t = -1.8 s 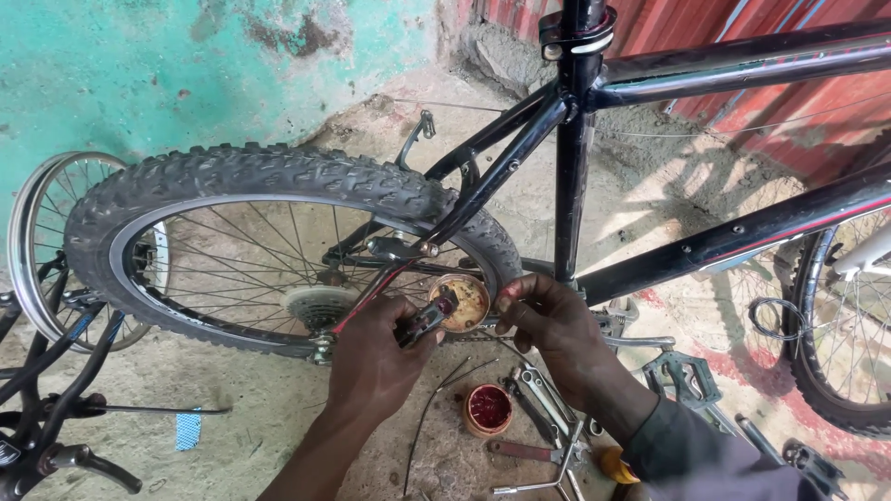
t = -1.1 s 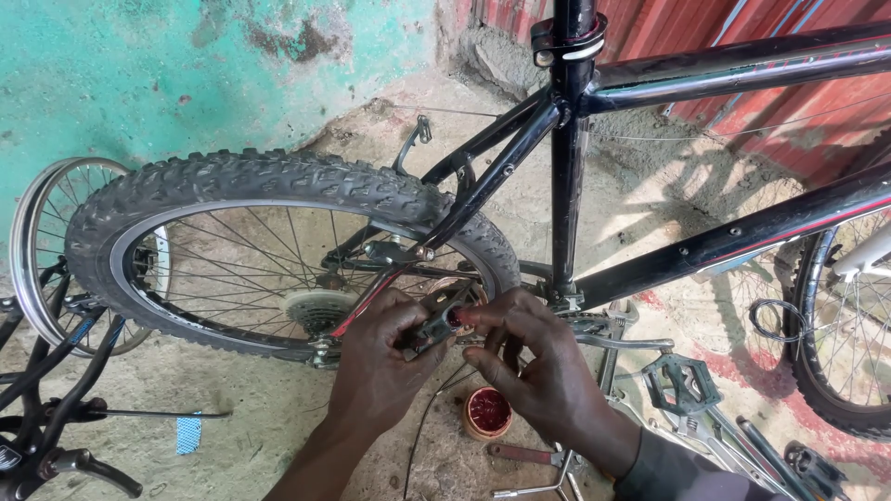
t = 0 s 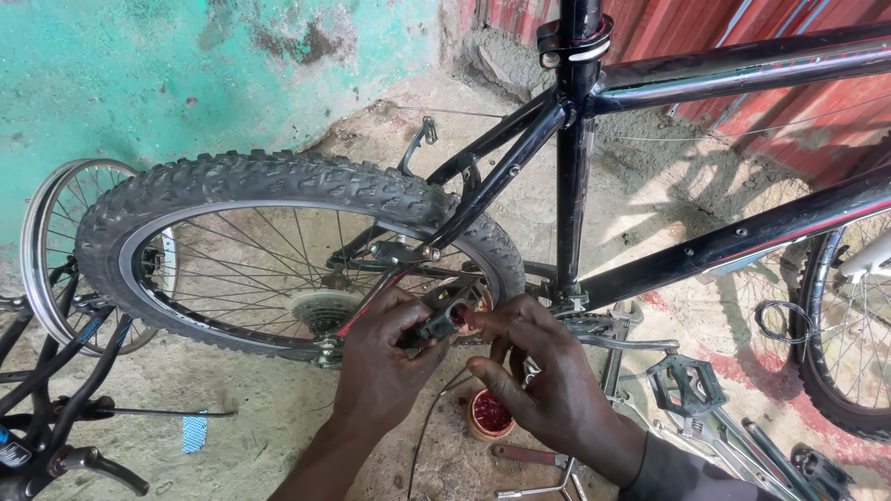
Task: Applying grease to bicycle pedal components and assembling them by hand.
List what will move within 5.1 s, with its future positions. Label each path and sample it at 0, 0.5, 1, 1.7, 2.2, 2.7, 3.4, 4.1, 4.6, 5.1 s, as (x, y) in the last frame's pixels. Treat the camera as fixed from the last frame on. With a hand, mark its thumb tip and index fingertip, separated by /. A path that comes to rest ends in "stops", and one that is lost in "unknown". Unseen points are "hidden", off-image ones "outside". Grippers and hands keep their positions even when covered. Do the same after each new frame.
black bicycle pedal body: (443, 317) (434, 312) (445, 318) (440, 309) (422, 309) (424, 311) (422, 311) (424, 313) (449, 314) (449, 312)
left hand: (449, 342)/(443, 329) (445, 334)/(433, 324) (439, 346)/(444, 325) (441, 330)/(429, 325) (421, 327)/(412, 324) (420, 330)/(412, 320) (421, 333)/(412, 321) (425, 331)/(415, 322) (450, 344)/(451, 321) (450, 348)/(453, 317)
right hand: (468, 366)/(461, 318) (457, 384)/(458, 332) (470, 362)/(470, 323) (507, 297)/(502, 284) (495, 330)/(487, 293) (471, 341)/(476, 293) (477, 318)/(471, 298) (491, 312)/(489, 301) (504, 325)/(506, 319) (489, 354)/(486, 336)

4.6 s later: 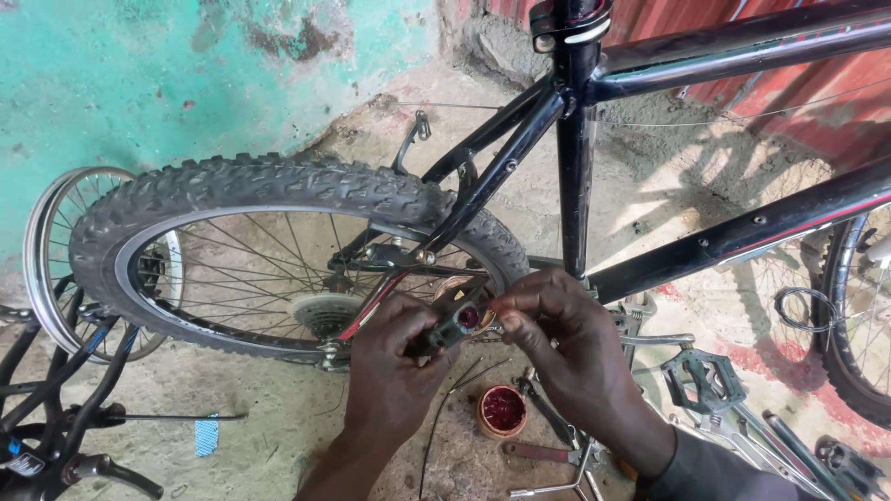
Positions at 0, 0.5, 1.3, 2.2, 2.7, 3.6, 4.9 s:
left hand: (452, 352)/(451, 328) (452, 356)/(454, 324) (444, 356)/(445, 321) (444, 361)/(450, 326) (436, 348)/(438, 325) (439, 355)/(444, 324) (433, 348)/(435, 317)
right hand: (506, 332)/(507, 326) (490, 363)/(486, 344) (483, 359)/(473, 334) (481, 362)/(471, 338) (476, 370)/(479, 338) (474, 371)/(474, 331) (476, 379)/(471, 326)

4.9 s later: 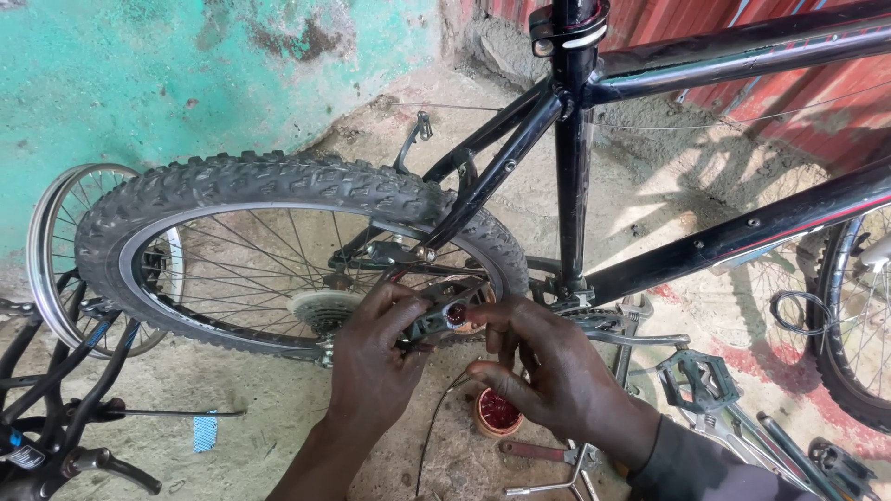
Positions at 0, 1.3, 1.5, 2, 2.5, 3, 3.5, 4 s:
black bicycle pedal body: (443, 315) (443, 315) (446, 318) (438, 316) (421, 334) (430, 336) (422, 336) (419, 335)
left hand: (430, 342)/(431, 311) (437, 338)/(433, 318) (439, 345)/(440, 322) (432, 332)/(428, 321) (419, 347)/(412, 335) (424, 355)/(423, 337) (417, 350)/(415, 336) (411, 349)/(408, 326)
right hand: (472, 372)/(467, 320) (471, 358)/(472, 326) (471, 359)/(469, 316) (479, 357)/(474, 334) (512, 412)/(511, 390) (523, 443)/(501, 393) (512, 432)/(495, 400) (495, 350)/(483, 300)

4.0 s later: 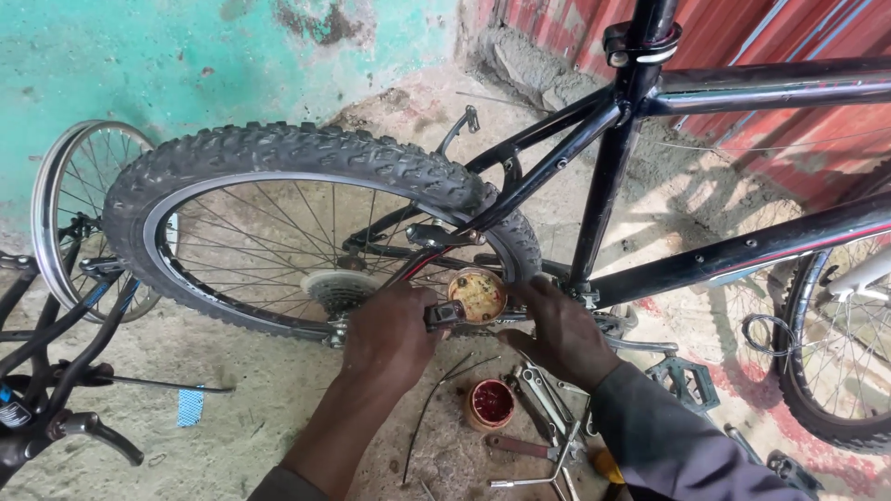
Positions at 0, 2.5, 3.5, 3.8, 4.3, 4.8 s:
black bicycle pedal body: (444, 315) hidden (505, 292) (500, 293) stops
left hand: (437, 327)/(432, 305) (508, 406)/(518, 406) (505, 327)/(505, 325) stops
right hand: (510, 336)/(502, 287) (506, 287)/(491, 271) (555, 328)/(536, 304) (539, 329)/(517, 300) (533, 333)/(508, 302) (520, 347)/(499, 311)

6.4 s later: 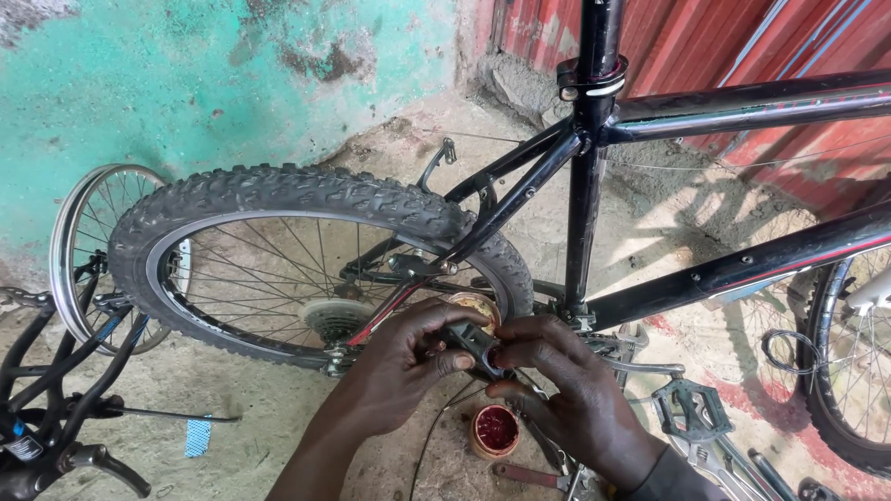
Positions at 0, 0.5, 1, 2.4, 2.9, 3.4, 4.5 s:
black bicycle pedal body: (477, 348) (474, 347) (472, 345) (478, 352) (471, 341) (467, 336) (464, 336)
right hand: (489, 400)/(498, 373) (485, 401)/(491, 362) (486, 395)/(493, 360) (488, 396)/(509, 370) (491, 387)/(492, 350) (490, 389)/(501, 365) (485, 388)/(495, 349)

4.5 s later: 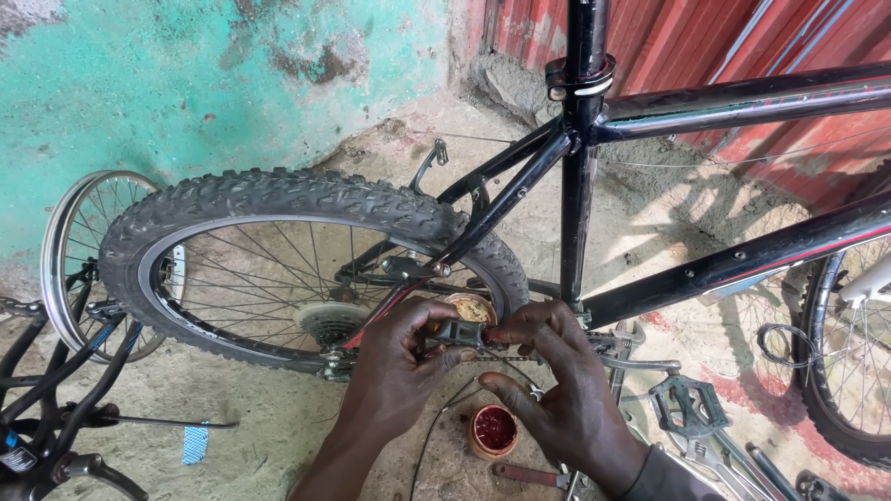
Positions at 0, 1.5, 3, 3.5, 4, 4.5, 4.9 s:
black bicycle pedal body: (459, 334) (459, 338) (429, 346) (425, 338) (437, 343) (467, 326) (475, 323)
left hand: (470, 358)/(463, 324) (462, 361)/(457, 333) (417, 363)/(405, 357) (421, 353)/(406, 355) (442, 347)/(441, 354) (474, 382)/(469, 341) (484, 377)/(461, 364)
right hand: (481, 385)/(490, 347) (485, 384)/(499, 358) (482, 357)/(479, 309) (493, 317)/(480, 309) (520, 317)/(510, 304) (532, 323)/(523, 310) (508, 358)/(498, 326)

